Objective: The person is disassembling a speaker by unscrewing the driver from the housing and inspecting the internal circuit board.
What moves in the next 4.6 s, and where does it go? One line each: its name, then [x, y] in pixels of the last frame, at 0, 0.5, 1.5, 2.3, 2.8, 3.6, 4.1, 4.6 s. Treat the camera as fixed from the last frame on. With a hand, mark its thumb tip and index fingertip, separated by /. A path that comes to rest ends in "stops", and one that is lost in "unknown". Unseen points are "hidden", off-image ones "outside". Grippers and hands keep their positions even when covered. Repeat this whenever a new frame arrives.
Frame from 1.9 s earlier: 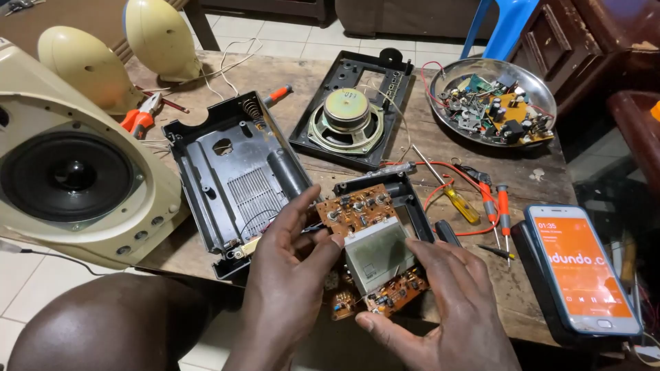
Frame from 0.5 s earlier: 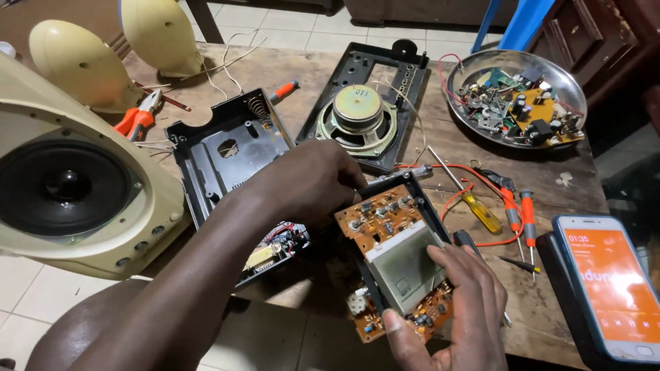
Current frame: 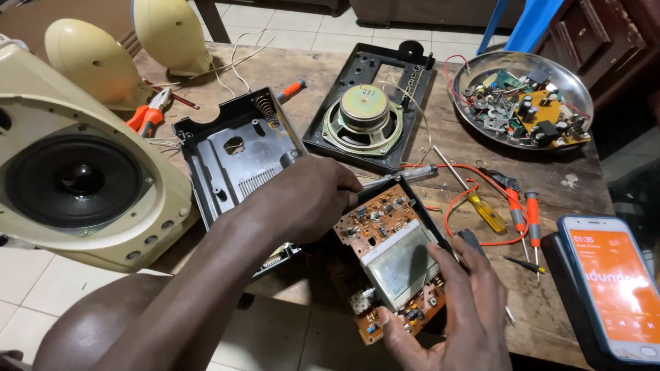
orange circuit board with LCD: [396, 262] [395, 257] [382, 259] [390, 271] stops
black-handled screwdriver: [472, 245] [472, 245] [472, 245] [502, 203] [503, 75] [422, 62] [416, 62] [418, 66]
black housing panel with speaker driver: [369, 108] [369, 108] [369, 108] [376, 97] [381, 106] [374, 100] stops
left hand: [356, 196]/[359, 206] [359, 191]/[341, 217] [308, 202]/[326, 181] [395, 129]/[350, 79] [374, 138]/[361, 92] [346, 126]/[378, 101] stops
right hand: [386, 315]/[431, 248] [377, 301]/[435, 247] [438, 279]/[470, 245] [496, 214]/[501, 172] [483, 91]/[520, 33] [408, 64]/[418, 46] [408, 63]/[423, 45] [406, 74]/[415, 48]

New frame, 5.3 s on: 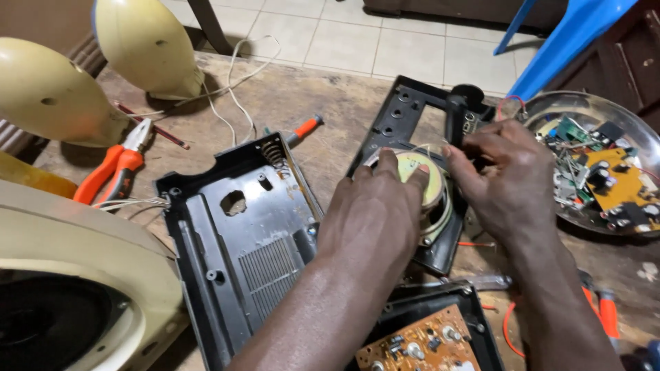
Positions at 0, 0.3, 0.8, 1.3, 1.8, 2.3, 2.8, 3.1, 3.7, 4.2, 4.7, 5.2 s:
black-handled screwdriver: [455, 129] [477, 136] [482, 135] [488, 135] [477, 132] [491, 134] [494, 128] [482, 160] [469, 159] [464, 160] [467, 169] [551, 224]
black housing panel with speaker driver: [419, 172] [419, 173] [420, 172] [422, 172] [422, 172] [421, 173] [423, 170] [425, 175] [421, 185] [430, 183] [425, 182] [422, 180]
left hand: [392, 203]/[420, 169] [395, 206]/[421, 168] [402, 214]/[424, 165] [384, 219]/[424, 164] [391, 204]/[424, 164] [379, 211]/[424, 163] [381, 211]/[424, 161] [368, 219]/[424, 168] [425, 186]/[385, 161] [396, 205]/[417, 191] [405, 211]/[427, 193] [378, 218]/[423, 171]
right hand: [449, 147]/[459, 139] [459, 160]/[487, 96] [478, 124]/[481, 105] [479, 131]/[484, 102] [470, 136]/[464, 106] [474, 135]/[492, 106] [497, 136]/[489, 98] [466, 141]/[515, 137] [491, 158]/[487, 172] [474, 165]/[493, 162] [457, 173]/[475, 171] [544, 237]/[547, 231]

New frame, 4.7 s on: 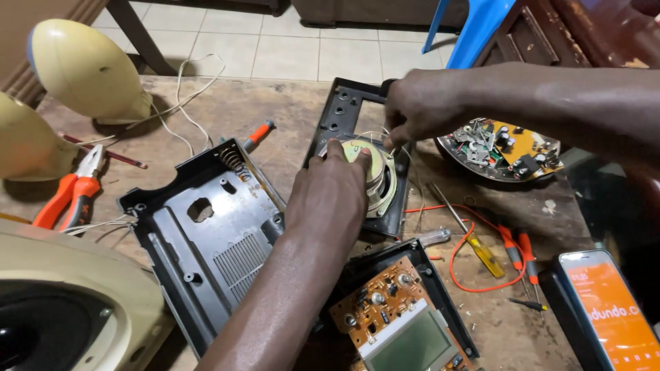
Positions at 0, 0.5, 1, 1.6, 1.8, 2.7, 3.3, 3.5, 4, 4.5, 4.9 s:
black-handled screwdriver: [397, 144] [464, 178] [469, 212] stops
yellow-handled screwdriver: [472, 239] [472, 239] [472, 239] [548, 176] [460, 131] [417, 116] [400, 104] [395, 112] [402, 113] stops
left hand: [350, 184]/[367, 168] [329, 195]/[360, 151] [317, 185]/[362, 151] [317, 200]/[360, 152] [313, 210]/[362, 152] [330, 213]/[360, 149] [342, 195]/[346, 144] [330, 183]/[359, 155] [322, 189]/[362, 150] [329, 185]/[359, 161] [316, 199]/[359, 157]
right hand: [389, 149]/[405, 145] [461, 188]/[465, 184] [477, 261]/[495, 265] [557, 155]/[548, 167] [455, 120]/[477, 102] [417, 103]/[426, 93] [383, 91]/[418, 105] [389, 107]/[398, 106] [392, 117]/[432, 124] [425, 103]/[434, 108] [394, 119]/[424, 107]

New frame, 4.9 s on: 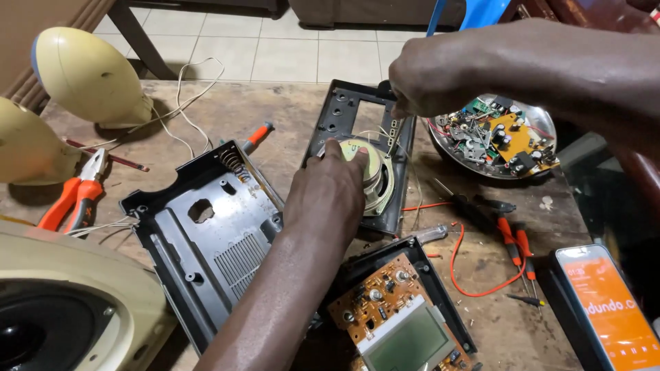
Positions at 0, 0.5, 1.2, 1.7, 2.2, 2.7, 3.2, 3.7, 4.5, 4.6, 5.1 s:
yellow-handled screwdriver: [400, 113] [398, 117] [399, 119] [401, 116] [395, 96] [400, 104] [416, 102] [414, 101] [445, 98] [448, 98] [441, 102]
black housing panel with speaker driver: [359, 157] [360, 155] [360, 155] [360, 157] [355, 156] [354, 151] [357, 146] [359, 148] [360, 149] [360, 150] [364, 145]
left hand: [318, 196]/[360, 155] [333, 177]/[361, 155] [362, 157]/[328, 142] [323, 194]/[360, 152] [322, 206]/[361, 150] [324, 191]/[360, 145] [315, 210]/[362, 145] [320, 200]/[359, 148] [318, 188]/[360, 148] [324, 181]/[361, 147] [383, 163]/[385, 173]
right hand: [393, 116]/[423, 104] [407, 116]/[411, 124] [388, 137]/[404, 119] [418, 137]/[422, 124] [370, 80]/[395, 73] [392, 88]/[393, 41] [416, 72]/[438, 60] [428, 84]/[431, 49] [460, 76]/[482, 39] [464, 69]/[487, 38] [467, 72]/[488, 47]

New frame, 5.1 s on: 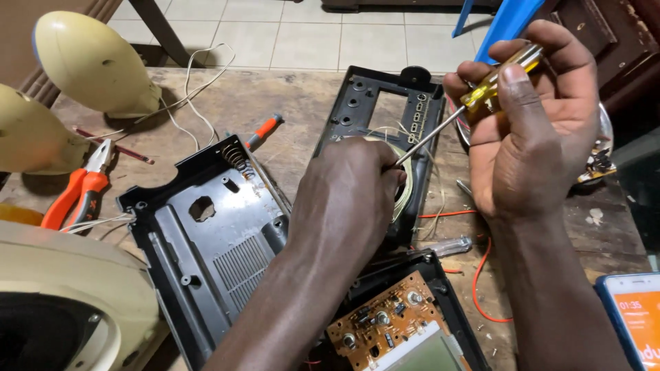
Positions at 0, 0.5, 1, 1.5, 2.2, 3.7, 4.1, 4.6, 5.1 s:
yellow-handled screwdriver: [469, 104] [451, 138] [439, 146] [501, 131] [473, 157] [398, 186] [413, 169] [413, 162] [409, 183]
left hand: [397, 174]/[398, 184] [332, 168]/[343, 179] [329, 171]/[354, 162] [326, 188]/[334, 199] [326, 185]/[342, 200] [322, 189]/[342, 182] [324, 193]/[341, 184] [357, 204]/[367, 200] [408, 199]/[412, 196]
right hand: [506, 68]/[535, 36] [411, 157]/[411, 152] [412, 167]/[407, 166] [477, 154]/[469, 155] [509, 96]/[486, 109] [411, 147]/[414, 191] [423, 119]/[415, 140] [413, 125]/[431, 141] [436, 144]/[402, 158]

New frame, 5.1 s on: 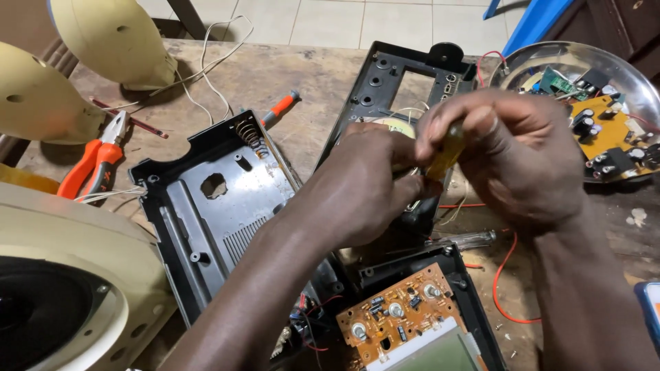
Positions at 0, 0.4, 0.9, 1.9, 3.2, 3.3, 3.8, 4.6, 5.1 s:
yellow-handled screwdriver: [439, 165] [436, 162] [438, 159] [439, 157] [511, 137] [548, 128] [417, 138] [380, 127] [397, 118]
black housing panel with speaker driver: [398, 131] [396, 133] [396, 133] [395, 132] [394, 132] [394, 132] [394, 138] [387, 142] [385, 142]
left hand: [434, 184]/[437, 181] [420, 181]/[428, 171] [411, 180]/[413, 185] [412, 188]/[428, 182] [438, 216]/[449, 210] [464, 216]/[462, 212] [322, 171]/[334, 161] [270, 193]/[311, 201] [276, 182]/[298, 185]
right hand: [478, 120]/[433, 138] [420, 144]/[446, 113] [430, 163]/[423, 129] [478, 129]/[455, 93] [578, 100]/[589, 44] [574, 100]/[584, 45] [475, 111]/[481, 69] [390, 120]/[400, 72] [410, 105]/[405, 104]

